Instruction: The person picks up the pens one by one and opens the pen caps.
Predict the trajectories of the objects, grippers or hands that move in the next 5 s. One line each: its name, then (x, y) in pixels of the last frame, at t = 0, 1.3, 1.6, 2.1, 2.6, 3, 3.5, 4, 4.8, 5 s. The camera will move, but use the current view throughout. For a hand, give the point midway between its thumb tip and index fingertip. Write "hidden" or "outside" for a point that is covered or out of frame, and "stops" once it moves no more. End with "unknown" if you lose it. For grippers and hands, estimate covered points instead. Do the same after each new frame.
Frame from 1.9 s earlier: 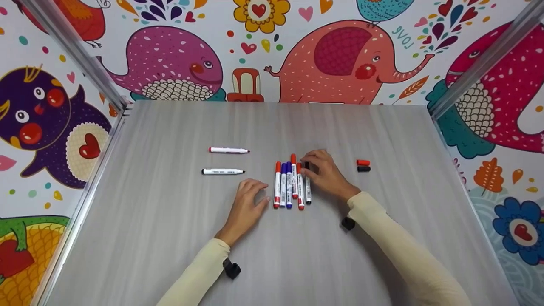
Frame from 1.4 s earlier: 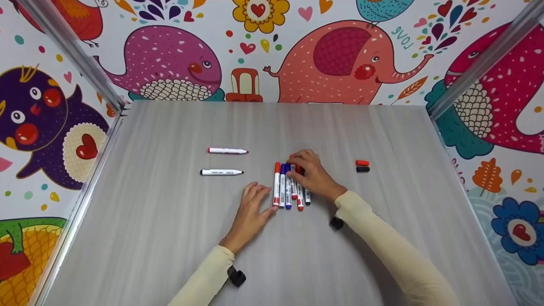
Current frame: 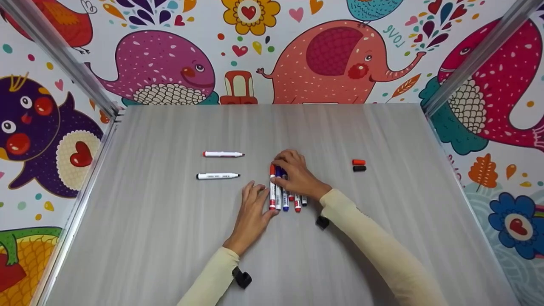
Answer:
white marker with red end: (273, 190) (267, 188) (270, 187) (275, 188) (278, 191) (284, 190) (285, 191) stops
red marker cap: (273, 169) (286, 175) (289, 181) (295, 186) (296, 190) stops
left hand: (274, 204) (268, 193) (271, 192) (276, 193) (283, 193) (289, 195) (293, 195) stops
right hand: (271, 176) (280, 181) (284, 186) (289, 193) (290, 195) (293, 196) stops

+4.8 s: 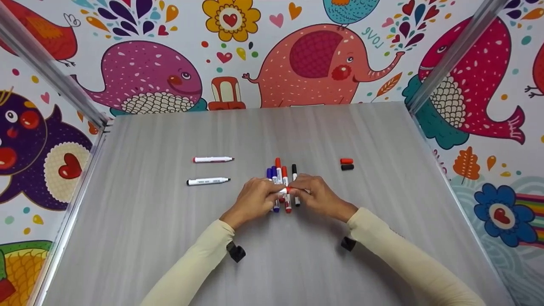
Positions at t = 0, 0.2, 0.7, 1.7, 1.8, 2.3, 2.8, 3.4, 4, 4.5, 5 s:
white marker with red end: (278, 193) (277, 193) (278, 195) (276, 195) (274, 196) (261, 191) (247, 191) (230, 191) (218, 193) (212, 192) (212, 191)
red marker cap: (290, 190) (289, 190) (289, 193) (303, 182) (304, 181) (309, 182) (315, 183) (327, 182) (339, 180) (348, 177) (349, 175)
left hand: (285, 196) (286, 196) (284, 198) (280, 199) (279, 198) (265, 196) (251, 197) (233, 197) (221, 197) (215, 196) (215, 195)
right hand: (285, 196) (286, 197) (287, 200) (298, 187) (299, 187) (304, 190) (313, 191) (325, 190) (336, 187) (344, 183) (346, 181)

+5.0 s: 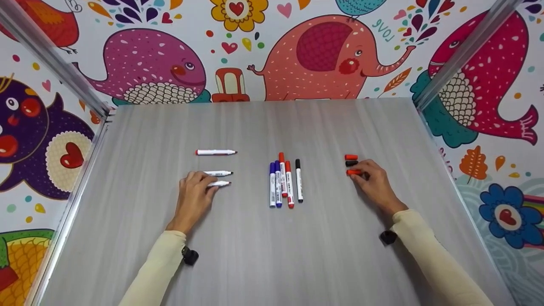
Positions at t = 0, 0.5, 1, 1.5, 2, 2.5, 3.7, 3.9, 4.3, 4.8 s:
left hand: (217, 188) (219, 188) (220, 187) (223, 186) (240, 196) (252, 203) (268, 201) (270, 202) (274, 203) (275, 203)
right hand: (351, 177) (350, 177) (351, 176) (350, 173) (337, 176) (321, 176) (291, 176) (287, 175) (282, 174) (274, 174)

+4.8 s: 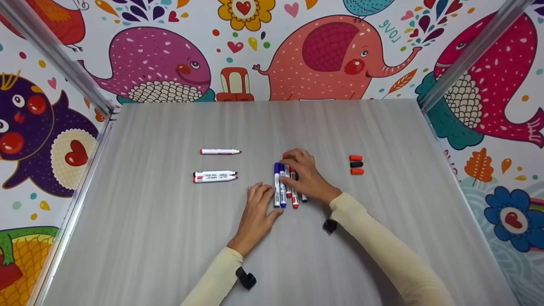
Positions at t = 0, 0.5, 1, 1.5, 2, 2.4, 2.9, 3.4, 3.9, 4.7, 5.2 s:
blue marker cap: (276, 168) (276, 168) (276, 169) (281, 165) (283, 167) (291, 179) (298, 187) (299, 189) (300, 189) (302, 187) (312, 180)
left hand: (279, 203) (278, 203) (276, 201) (276, 200) (274, 197) (278, 195) (281, 194) (288, 196) (289, 195) (288, 194) (278, 192)
right hand: (279, 175) (274, 174) (274, 176) (279, 170) (281, 171) (285, 184) (289, 195) (287, 197) (289, 197) (295, 194) (303, 187)

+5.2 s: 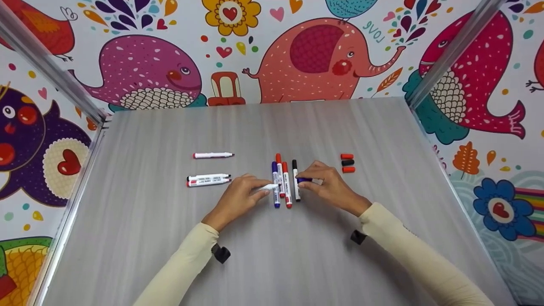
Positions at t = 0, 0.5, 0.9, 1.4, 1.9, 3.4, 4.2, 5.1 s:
white marker with blue tip: (266, 188) (249, 191) (237, 195) (225, 197) (217, 196) (214, 190) stops
blue marker cap: (304, 179) (311, 181) (316, 182) (326, 181) (334, 180) (350, 176) stops
left hand: (271, 192) (253, 196) (240, 201) (228, 201) (219, 201) (218, 196) stops
right hand: (296, 186) (305, 188) (311, 190) (321, 189) (331, 187) (347, 180) stops

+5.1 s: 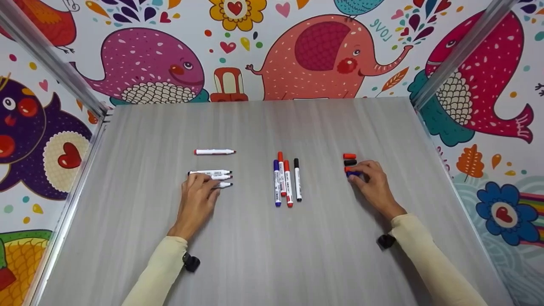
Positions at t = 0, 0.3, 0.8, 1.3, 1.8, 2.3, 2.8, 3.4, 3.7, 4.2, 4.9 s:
left hand: (220, 190) (225, 193) (235, 197) (243, 198) (250, 198) (261, 199) (270, 201) (278, 200) stops
right hand: (349, 178) (345, 177) (334, 178) (320, 177) (310, 175) (299, 174) (290, 174) (282, 173) (280, 172) (276, 171) (274, 171)

